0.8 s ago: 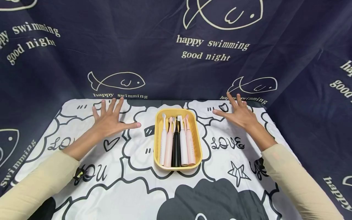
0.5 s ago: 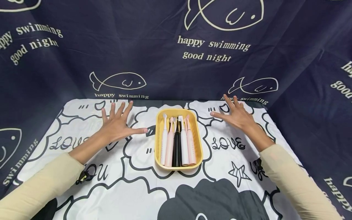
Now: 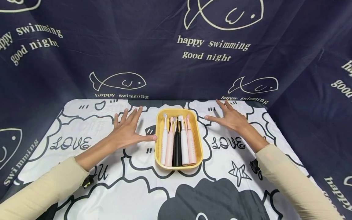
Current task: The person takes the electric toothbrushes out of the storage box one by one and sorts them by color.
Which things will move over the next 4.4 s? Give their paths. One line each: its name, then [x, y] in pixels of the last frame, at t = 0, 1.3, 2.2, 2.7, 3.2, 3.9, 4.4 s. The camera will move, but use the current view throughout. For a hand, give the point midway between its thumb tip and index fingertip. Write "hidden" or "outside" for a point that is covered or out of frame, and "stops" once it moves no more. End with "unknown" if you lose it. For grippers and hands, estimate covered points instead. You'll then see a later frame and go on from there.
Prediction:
pink electric toothbrush: [190, 141] [190, 141] [190, 141] [190, 141] [190, 139] [192, 135] [194, 129]
left hand: [151, 121] [170, 136] [171, 141] unknown
right hand: [215, 107] [203, 114] [192, 124] [191, 128] [190, 129] [194, 125] [197, 118]

